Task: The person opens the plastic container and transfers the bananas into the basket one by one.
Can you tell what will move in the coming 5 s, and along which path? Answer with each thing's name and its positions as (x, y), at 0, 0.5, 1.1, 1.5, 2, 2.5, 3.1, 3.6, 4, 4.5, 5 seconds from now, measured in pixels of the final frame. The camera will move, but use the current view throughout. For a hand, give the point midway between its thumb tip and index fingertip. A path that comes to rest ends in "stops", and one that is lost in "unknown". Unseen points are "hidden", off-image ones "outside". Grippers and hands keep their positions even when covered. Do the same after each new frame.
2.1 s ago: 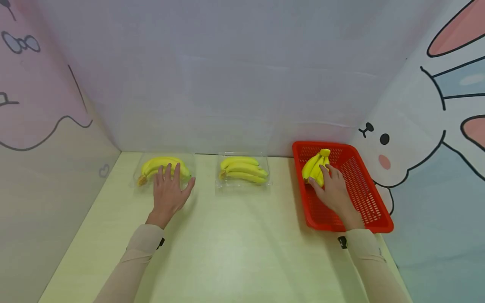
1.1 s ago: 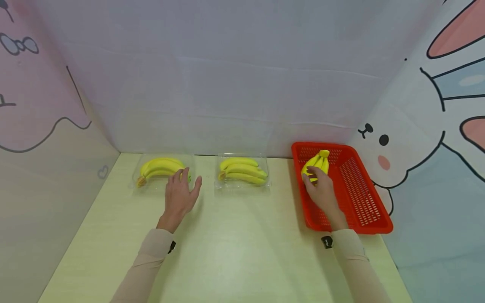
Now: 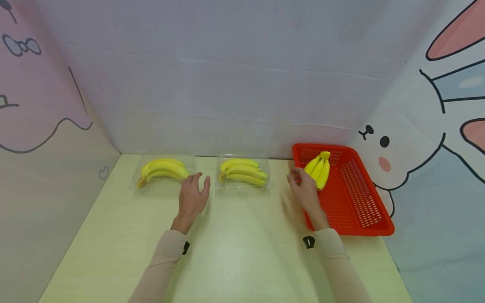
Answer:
left hand: (204, 176) (207, 178) (211, 181) (212, 182) (213, 184) (216, 184) (218, 187) (218, 187) (217, 189) (216, 192) (216, 194)
right hand: (288, 173) (282, 174) (276, 176) (274, 178) (271, 180) (270, 181) (268, 184) (268, 186) (268, 188) (269, 191) (270, 196)

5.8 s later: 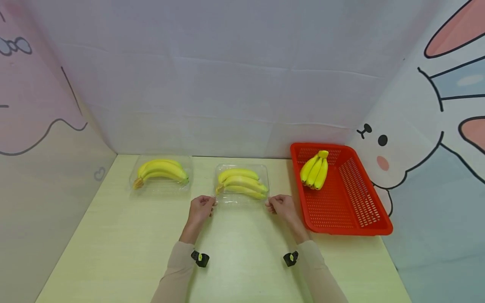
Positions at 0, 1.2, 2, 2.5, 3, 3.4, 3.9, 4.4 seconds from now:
clear plastic clamshell container: (242, 185) (242, 193) (243, 201) (243, 206) (243, 210) (244, 214) stops
bunch of yellow bananas: (242, 183) (243, 190) (244, 199) (244, 203) (244, 208) (244, 210) stops
left hand: (214, 200) (213, 208) (213, 218) (213, 224) (212, 229) (211, 233) (212, 236) (212, 237)
right hand: (268, 200) (270, 210) (271, 220) (272, 225) (273, 230) (273, 233) stops

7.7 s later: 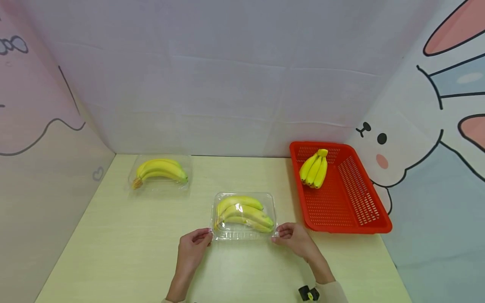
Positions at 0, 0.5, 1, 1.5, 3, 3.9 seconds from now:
left hand: (211, 232) (211, 231) (211, 231) (211, 231) (206, 213) (210, 200)
right hand: (273, 238) (273, 238) (274, 234) (275, 233) (277, 231) (276, 224)

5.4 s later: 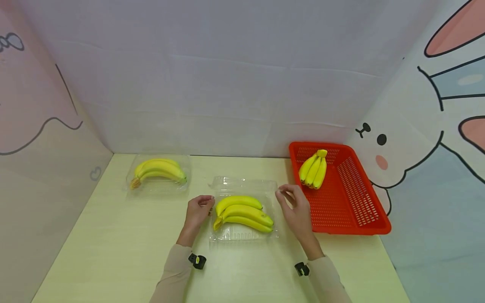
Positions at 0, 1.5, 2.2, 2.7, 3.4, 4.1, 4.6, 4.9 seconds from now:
right hand: (277, 192) (275, 166) (272, 166) (271, 169) (270, 172) (269, 179) (267, 183) (265, 184)

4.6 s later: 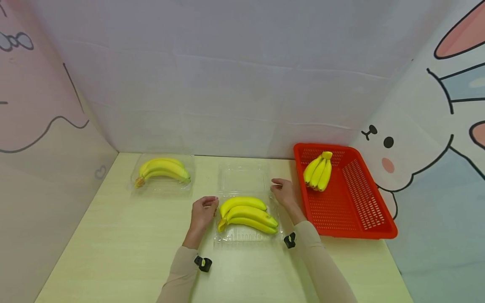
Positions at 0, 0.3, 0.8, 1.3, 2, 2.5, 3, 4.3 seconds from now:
right hand: (271, 184) (269, 185) (268, 181) (259, 184) (249, 191) (243, 199) (236, 209) (219, 228)

